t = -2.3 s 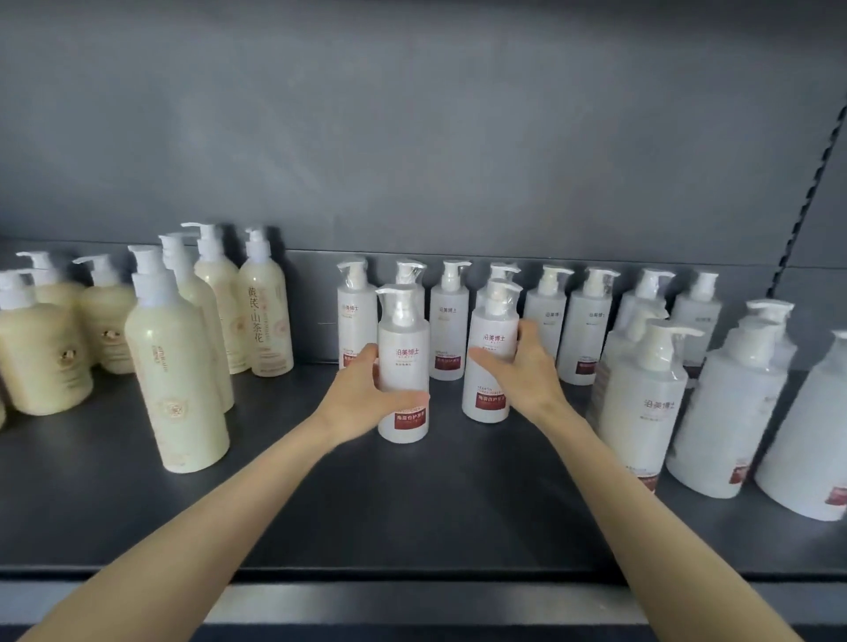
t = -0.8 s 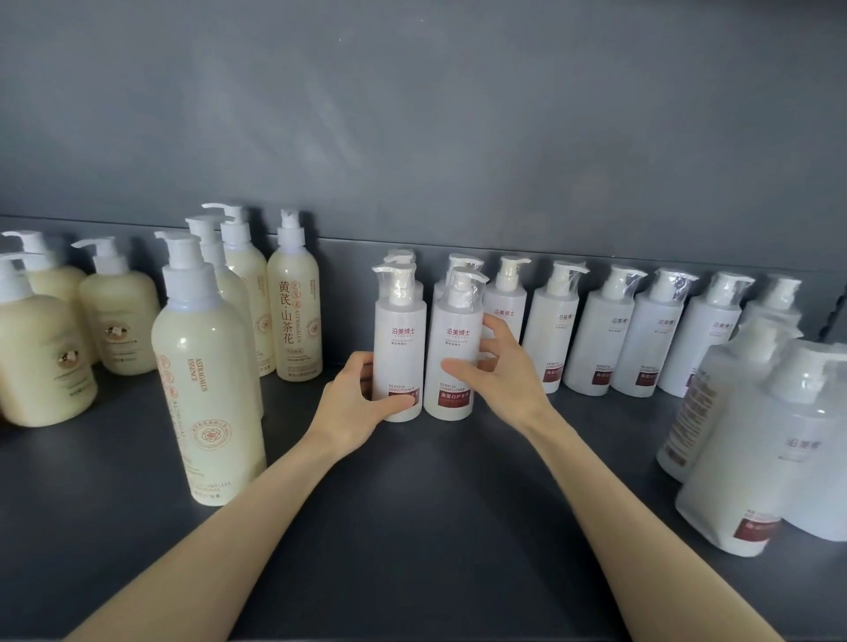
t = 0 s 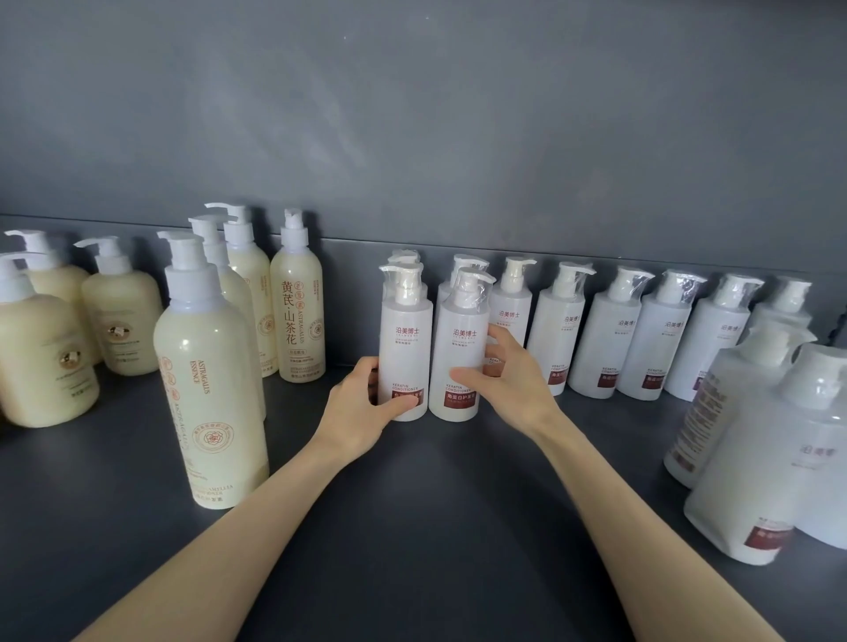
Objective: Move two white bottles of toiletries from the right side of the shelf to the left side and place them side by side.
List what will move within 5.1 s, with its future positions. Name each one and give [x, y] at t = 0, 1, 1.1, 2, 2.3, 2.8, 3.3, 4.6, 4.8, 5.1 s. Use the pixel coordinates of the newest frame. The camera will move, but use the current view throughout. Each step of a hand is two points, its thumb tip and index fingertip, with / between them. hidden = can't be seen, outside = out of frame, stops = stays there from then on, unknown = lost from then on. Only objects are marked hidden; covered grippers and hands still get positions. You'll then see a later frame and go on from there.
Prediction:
white pump bottle with red label: [768, 463] [768, 463] [768, 463] [768, 463] [768, 463] [768, 463] [766, 468] [629, 425] [623, 423] [607, 414]
white pump bottle with red label: [711, 408] [711, 408] [711, 408] [711, 408] [711, 408] [711, 408] [711, 408] [738, 421] [733, 420] [714, 416]
left hand: [414, 396]/[389, 358] [412, 395]/[388, 356] [412, 395]/[388, 356] [456, 446]/[438, 389] [587, 519]/[550, 427] [778, 573]/[701, 465] [802, 481]/[741, 414] [667, 436]/[606, 382] [671, 483]/[606, 407] [640, 467]/[597, 401]
right hand: [451, 369]/[468, 324] [452, 368]/[471, 325] [453, 369]/[470, 325] [521, 417]/[531, 370] [688, 492]/[676, 417] outside [777, 518]/[767, 455] [712, 428]/[729, 384] [710, 429]/[715, 380] [689, 428]/[696, 378]

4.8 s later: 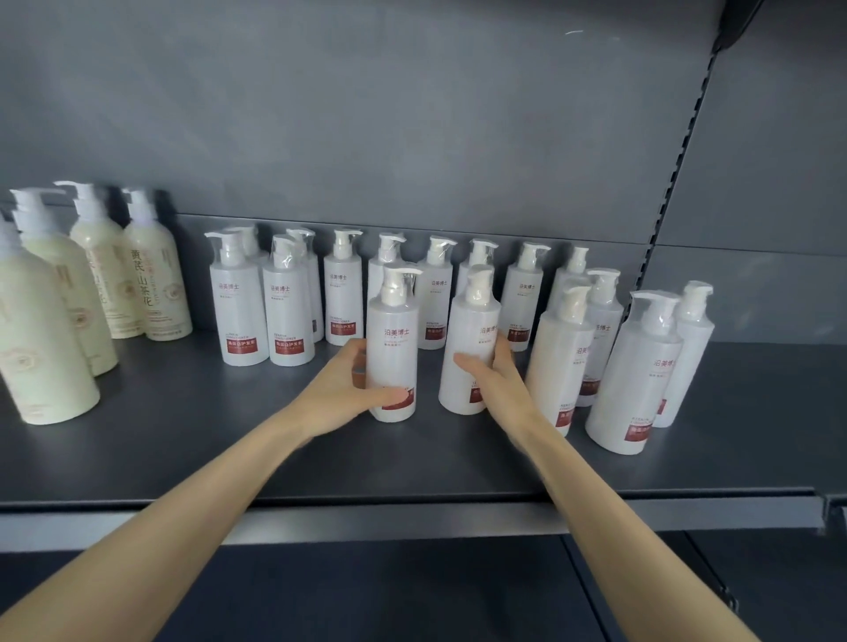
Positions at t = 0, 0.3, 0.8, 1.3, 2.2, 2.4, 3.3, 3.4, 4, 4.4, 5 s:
white pump bottle with red label: [392, 353] [383, 348] [335, 318] [338, 316] [341, 311] stops
white pump bottle with red label: [470, 347] [455, 344] [396, 307] [394, 312] [387, 312] [387, 312] [385, 311] [385, 311] [384, 312] [384, 312] [390, 301]
left hand: [408, 392]/[387, 343] [394, 384]/[379, 338] [348, 347]/[329, 314] [352, 347]/[327, 320] [343, 343]/[329, 331] [347, 345]/[328, 331] [341, 345]/[328, 325] [342, 345]/[327, 324] [341, 346]/[324, 324] [335, 352]/[325, 350] [425, 340]/[426, 299]
right hand: [449, 354]/[479, 321] [436, 354]/[460, 319] [376, 315]/[405, 288] [376, 323]/[404, 295] [379, 336]/[398, 298] [379, 336]/[398, 297] [378, 335]/[398, 297] [377, 336]/[397, 298] [378, 335]/[399, 297] [383, 335]/[403, 302] [494, 334]/[503, 300]

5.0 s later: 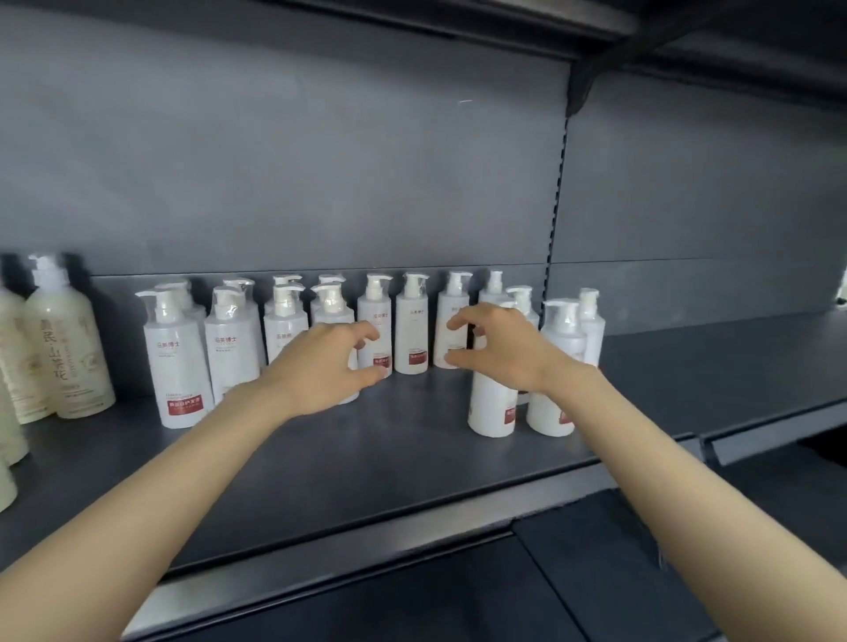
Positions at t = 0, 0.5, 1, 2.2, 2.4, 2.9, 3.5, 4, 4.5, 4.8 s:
white pump bottle with red label: [494, 390] [494, 390] [497, 375] [388, 353] [388, 347] [390, 350] [386, 347] stops
white pump bottle with red label: [559, 364] [559, 364] [557, 374] [446, 349] [436, 340] [429, 343] [423, 342] stops
left hand: [387, 364]/[379, 328] [508, 376]/[488, 342] [523, 396]/[478, 340] [410, 381]/[383, 346] [406, 371]/[382, 339] [408, 369]/[381, 342] [401, 376]/[373, 369] [396, 373]/[368, 366] stops
right hand: [445, 350]/[446, 321] [592, 374]/[581, 341] [586, 382]/[575, 340] [446, 358]/[451, 327] [432, 348]/[443, 319] [425, 350]/[435, 320] [426, 359]/[428, 321] stops

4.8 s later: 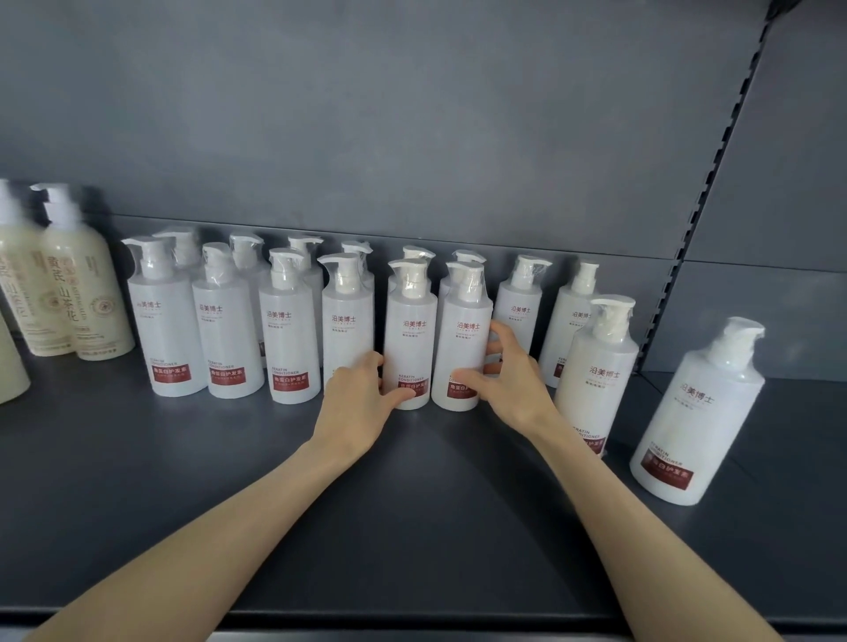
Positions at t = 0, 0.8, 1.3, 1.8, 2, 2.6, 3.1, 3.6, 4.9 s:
white pump bottle with red label: [594, 381] [594, 381] [594, 381] [594, 381] [595, 394] [543, 363] [527, 356] stops
white pump bottle with red label: [697, 418] [697, 418] [697, 418] [697, 418] [702, 424] [631, 373] [588, 357] stops
left hand: [413, 384]/[383, 366] [408, 436]/[394, 387] [492, 481]/[478, 408] [626, 440]/[584, 359] [635, 433]/[581, 346] [571, 396]/[529, 351] [546, 382]/[516, 345] [548, 396]/[512, 340] [542, 399]/[507, 358]
right hand: [454, 371]/[476, 319] [463, 393]/[480, 347] [584, 478]/[579, 422] [757, 443]/[762, 400] [729, 429]/[731, 365] [636, 364]/[652, 325] [590, 343]/[596, 305] [593, 355]/[615, 315] [591, 363]/[601, 311]

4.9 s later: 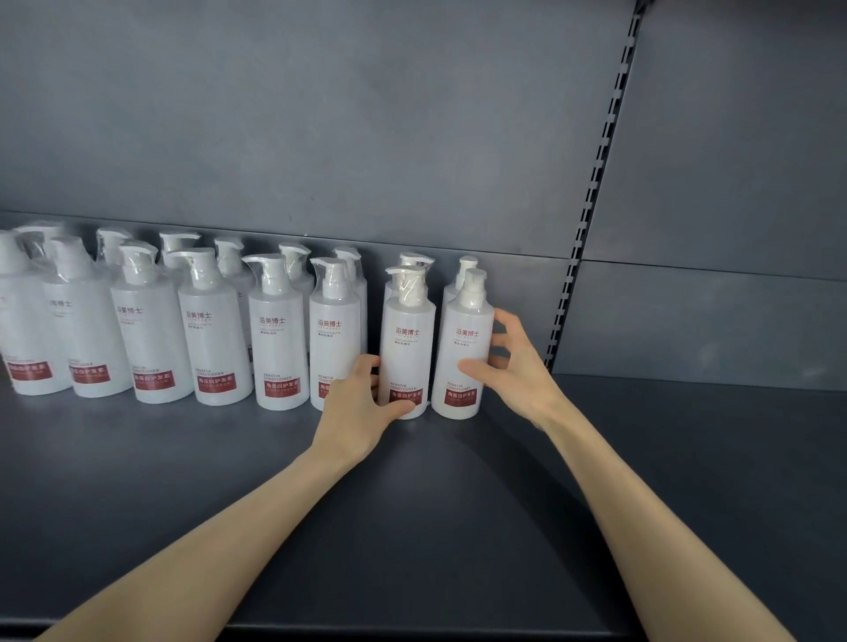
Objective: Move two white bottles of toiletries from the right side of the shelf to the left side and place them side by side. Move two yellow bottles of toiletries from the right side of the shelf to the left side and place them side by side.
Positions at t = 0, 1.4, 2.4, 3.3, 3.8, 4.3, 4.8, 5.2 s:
left hand: [413, 399]/[385, 358] [413, 398]/[384, 360] [408, 401]/[382, 370] outside outside outside outside outside
right hand: [461, 362]/[479, 309] [460, 362]/[477, 309] [464, 366]/[481, 306] outside/[49, 367] outside outside outside outside

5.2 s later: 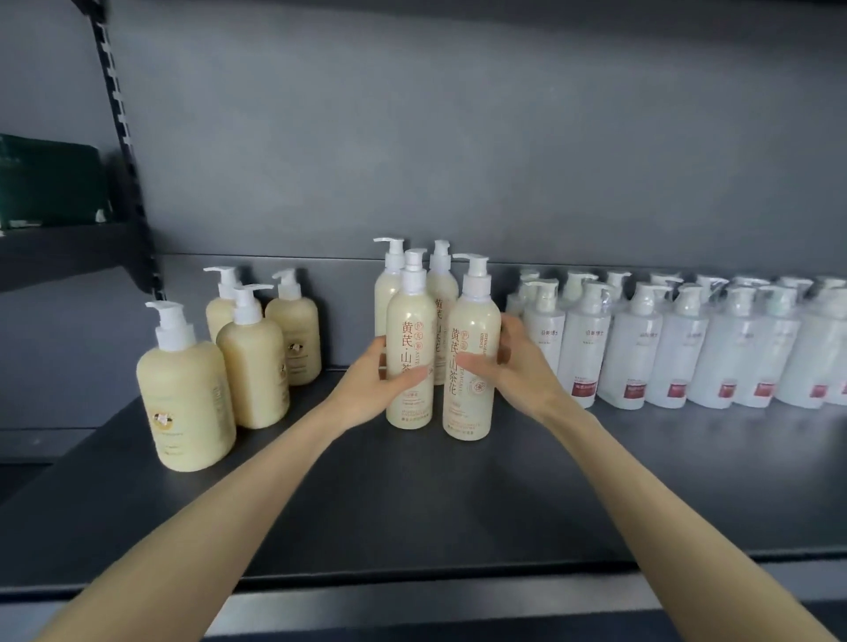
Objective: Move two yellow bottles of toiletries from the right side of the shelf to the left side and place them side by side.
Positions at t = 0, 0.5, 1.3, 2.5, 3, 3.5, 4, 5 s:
tall pale yellow pump bottle: [471, 360] [443, 344] [443, 340] [440, 337] [440, 337] [440, 337] [439, 339] [429, 328]
tall pale yellow pump bottle: [410, 351] [386, 341] [395, 338] [393, 337] [393, 336] [393, 337] [393, 338] [380, 328]
left hand: [428, 370]/[407, 337] [400, 358]/[383, 333] [400, 382]/[386, 347] [396, 379]/[383, 343] [395, 380]/[381, 343] [395, 378]/[381, 344] [390, 394]/[376, 370] [167, 411]/[129, 362]
right hand: [459, 356]/[478, 319] [434, 337]/[449, 300] [437, 366]/[452, 325] [434, 362]/[451, 322] [434, 363]/[451, 321] [434, 363]/[454, 323] [441, 382]/[455, 348] [264, 378]/[282, 340]

